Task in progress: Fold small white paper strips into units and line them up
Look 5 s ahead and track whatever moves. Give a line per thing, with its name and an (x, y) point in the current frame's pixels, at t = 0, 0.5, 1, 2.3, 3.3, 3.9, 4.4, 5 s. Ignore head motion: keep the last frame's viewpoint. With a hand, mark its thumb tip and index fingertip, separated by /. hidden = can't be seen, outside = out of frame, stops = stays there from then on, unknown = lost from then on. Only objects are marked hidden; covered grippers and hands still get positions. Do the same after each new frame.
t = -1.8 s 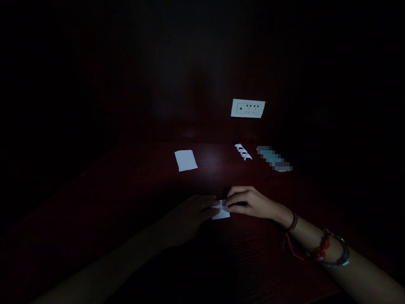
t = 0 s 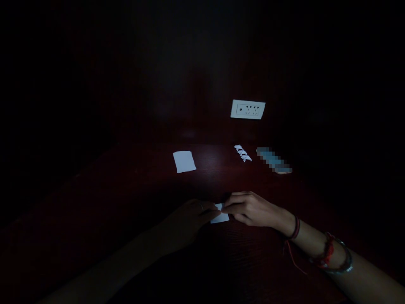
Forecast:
left hand: (200, 220)/(222, 214) (200, 220)/(221, 215) (205, 221)/(223, 214) (205, 234)/(226, 221) stops
right hand: (233, 215)/(221, 216) (235, 211)/(229, 214) (230, 210)/(222, 209) (226, 216)/(223, 206) (236, 220)/(227, 224) (237, 218)/(226, 220) (235, 219)/(229, 220) (237, 224)/(229, 218)

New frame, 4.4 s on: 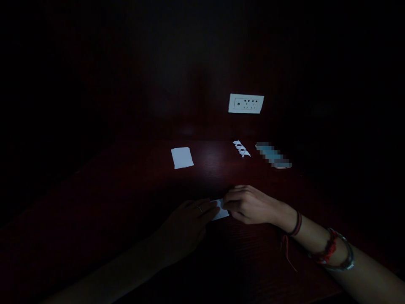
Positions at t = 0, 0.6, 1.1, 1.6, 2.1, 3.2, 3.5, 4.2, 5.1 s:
left hand: (198, 225)/(220, 209) (199, 225)/(221, 211) (200, 225)/(221, 211) (202, 225)/(222, 212) (203, 225)/(223, 212) (203, 224)/(223, 215) (202, 224)/(224, 214) (200, 224)/(223, 212) (203, 227)/(226, 217)
right hand: (231, 212)/(225, 214) (232, 217)/(224, 212) (232, 216)/(224, 214) (228, 211)/(227, 211) (230, 212)/(225, 216) (234, 216)/(227, 219) (232, 215)/(226, 217) (235, 218)/(234, 221) (229, 204)/(227, 207)

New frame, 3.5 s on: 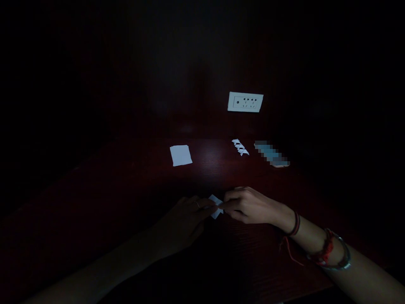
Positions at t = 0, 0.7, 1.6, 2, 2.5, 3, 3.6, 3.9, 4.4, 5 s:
right hand: (229, 212)/(223, 213) (232, 214)/(231, 217) (226, 200)/(225, 204) (226, 200)/(225, 203) (227, 201)/(225, 204) (226, 200)/(226, 203) (232, 207)/(227, 210) (231, 208)/(228, 211) (233, 206)/(226, 208) (232, 206)/(224, 203)

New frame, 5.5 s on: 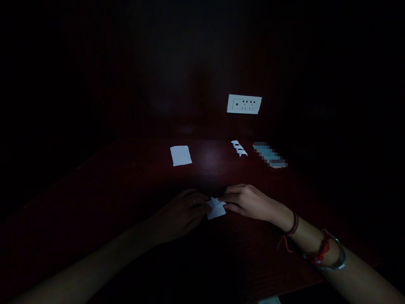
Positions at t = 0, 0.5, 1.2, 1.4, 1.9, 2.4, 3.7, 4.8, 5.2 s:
left hand: (202, 214)/(215, 211) (199, 216)/(216, 211) (201, 221)/(217, 212) stops
right hand: (227, 208)/(220, 205) (226, 212)/(218, 207) (225, 211)/(220, 211) (226, 211)/(222, 213) (226, 207)/(226, 210) (223, 207)/(225, 208) (234, 211)/(230, 213) (227, 209)/(225, 208) (225, 208)/(222, 208)

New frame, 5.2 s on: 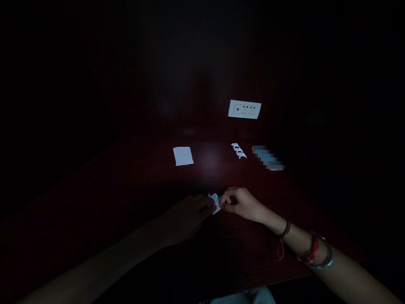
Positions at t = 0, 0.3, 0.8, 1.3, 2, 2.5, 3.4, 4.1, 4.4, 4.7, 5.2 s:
left hand: (201, 218)/(219, 208) (201, 218)/(219, 208) (202, 218)/(219, 209) (202, 218)/(219, 208) (199, 216)/(219, 209) (200, 214)/(220, 208) (209, 214)/(217, 203) (204, 193)/(209, 177) (211, 217)/(219, 209) (208, 215)/(219, 207) (209, 219)/(220, 209)
right hand: (223, 207)/(221, 206) (224, 206)/(223, 207) (223, 208)/(221, 207) (225, 210)/(223, 212) (226, 217)/(224, 217) (228, 215)/(228, 217) (226, 214)/(217, 204) (222, 199)/(218, 182) (226, 202)/(219, 194) (230, 211)/(223, 206) (226, 211)/(221, 212)

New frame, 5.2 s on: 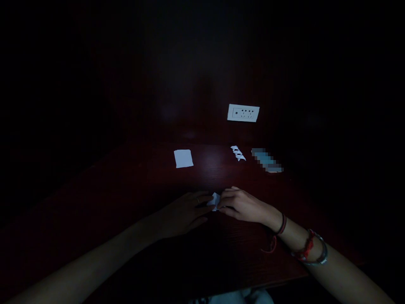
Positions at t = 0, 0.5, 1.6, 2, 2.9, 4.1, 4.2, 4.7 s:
left hand: (206, 219)/(217, 209) (205, 225)/(217, 208) (204, 221)/(216, 209) (204, 220)/(216, 210) (203, 221)/(216, 213) (198, 222)/(216, 215) (195, 221)/(215, 215) (193, 218)/(215, 214)

